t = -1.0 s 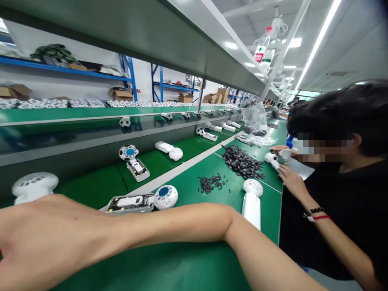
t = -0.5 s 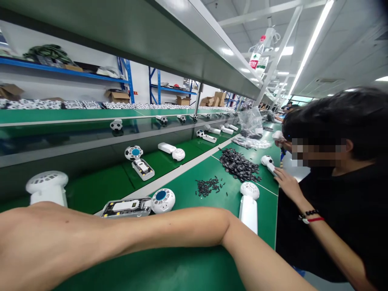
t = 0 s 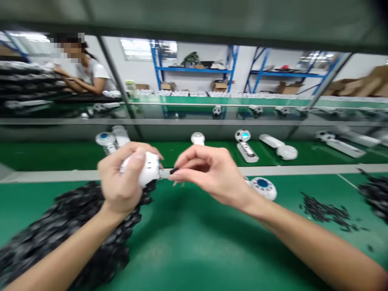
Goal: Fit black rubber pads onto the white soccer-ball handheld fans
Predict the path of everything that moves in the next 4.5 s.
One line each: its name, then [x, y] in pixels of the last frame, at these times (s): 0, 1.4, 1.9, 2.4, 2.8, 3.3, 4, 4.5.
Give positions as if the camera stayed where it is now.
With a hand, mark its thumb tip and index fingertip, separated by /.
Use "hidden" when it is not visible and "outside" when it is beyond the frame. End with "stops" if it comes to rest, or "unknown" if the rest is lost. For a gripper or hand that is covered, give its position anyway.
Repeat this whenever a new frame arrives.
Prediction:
white soccer-ball handheld fan: [144, 167] hidden hidden [149, 162] [150, 162] [146, 164] [152, 164] [158, 162]

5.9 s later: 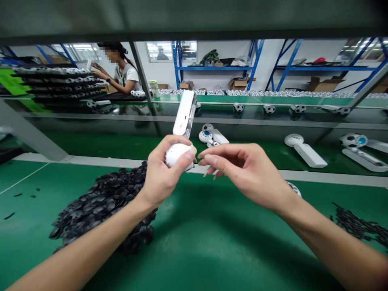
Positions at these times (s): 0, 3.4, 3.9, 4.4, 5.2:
white soccer-ball handheld fan: [182, 136] hidden hidden [170, 136] [201, 138]
black rubber pad: hidden hidden hidden [214, 149] [192, 175]

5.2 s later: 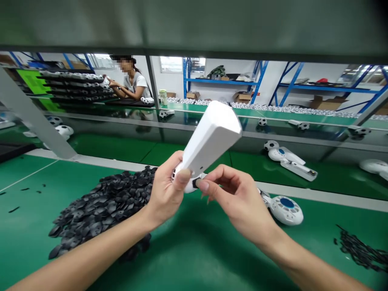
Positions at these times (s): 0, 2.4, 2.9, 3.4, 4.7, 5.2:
white soccer-ball handheld fan: [205, 147] [212, 138] [135, 154] stops
white soccer-ball handheld fan: [282, 208] [282, 208] [295, 206] [169, 131] [181, 174] [194, 173]
black rubber pad: hidden hidden hidden hidden [172, 264] [201, 167]
left hand: [183, 171]/[196, 168] [218, 136]/[205, 139] [297, 221]/[284, 199] [154, 95]/[168, 115] [182, 141]/[184, 145] [199, 150]/[193, 151]
right hand: [189, 186]/[203, 190] [192, 230]/[190, 212] outside [167, 241]/[160, 233] [172, 262]/[178, 270] [197, 171]/[201, 171]

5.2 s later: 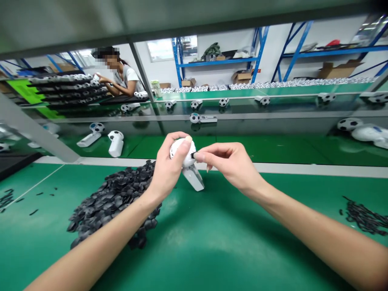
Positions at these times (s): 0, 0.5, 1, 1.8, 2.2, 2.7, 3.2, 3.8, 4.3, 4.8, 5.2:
white soccer-ball handheld fan: [187, 162] [190, 163] [188, 163] [170, 159] [167, 161] [166, 164] [183, 177] [189, 190] [179, 191] [172, 195] [164, 157]
black rubber pad: hidden hidden hidden hidden hidden [156, 240] [187, 163] [185, 168] [184, 173] [186, 167] hidden
left hand: [190, 138]/[187, 140] [190, 139]/[190, 141] [207, 156]/[191, 147] [190, 140]/[177, 135] [192, 141]/[178, 138] [188, 139]/[182, 139] [183, 135]/[183, 144] [185, 135]/[186, 154] [191, 138]/[187, 156] [185, 129]/[184, 150] [190, 137]/[182, 139]
right hand: [190, 159]/[195, 159] [191, 160]/[198, 162] [199, 164]/[192, 168] [167, 226]/[162, 224] [156, 229]/[153, 230] [170, 243]/[166, 247] [189, 161]/[187, 162] [188, 167]/[186, 167] [176, 176]/[199, 165] [179, 165]/[198, 162] [165, 222]/[163, 220]

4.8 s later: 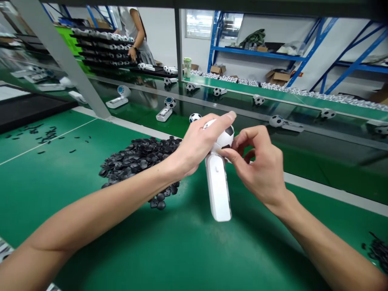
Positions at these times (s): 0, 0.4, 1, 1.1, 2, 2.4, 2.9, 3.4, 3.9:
white soccer-ball handheld fan: [219, 168] [210, 131] [211, 131] [208, 132] [222, 155] [225, 157] [224, 162] [226, 167] [225, 158]
black rubber pad: hidden hidden [182, 201] [191, 203] [240, 158] [238, 164] [235, 169] [237, 166] [238, 163]
left hand: [241, 109]/[229, 131] [234, 120]/[222, 120] [233, 122]/[223, 123] [229, 115]/[222, 123] [231, 144]/[231, 152] [235, 148]/[234, 157] [238, 157]/[234, 160] [243, 162]/[236, 168] [234, 152]/[234, 158]
right hand: [220, 144]/[238, 147] [185, 192]/[183, 190] [192, 202]/[185, 207] [210, 210]/[195, 217] [235, 165]/[244, 154] [231, 175]/[244, 163] [228, 179]/[243, 161] [226, 182]/[242, 165] [227, 170]/[241, 177]

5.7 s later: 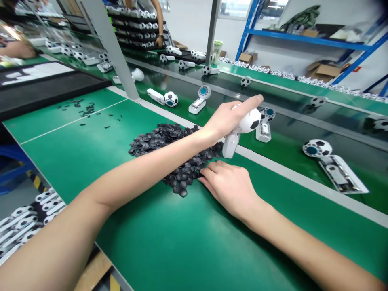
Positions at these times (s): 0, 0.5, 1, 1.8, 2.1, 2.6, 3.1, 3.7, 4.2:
white soccer-ball handheld fan: [244, 126] [244, 131] [267, 107] [284, 99] [281, 94] [264, 77] [260, 75] [259, 79] [255, 85]
black rubber pad: hidden [214, 172] [321, 131] [290, 133] hidden hidden hidden hidden hidden
left hand: [265, 95]/[246, 117] [274, 110]/[241, 138] [282, 115]/[276, 92] [307, 135]/[284, 124] [301, 121]/[277, 120] [293, 91]/[277, 81] [291, 61]/[271, 46] [280, 59]/[258, 55] [275, 66]/[259, 62]
right hand: [204, 176]/[206, 180] [215, 175]/[211, 177] [326, 126]/[330, 136] [285, 140]/[288, 148] [320, 128]/[299, 128] [209, 164]/[204, 161] [202, 160]/[200, 167] [204, 159]/[203, 165] [200, 162]/[202, 164]

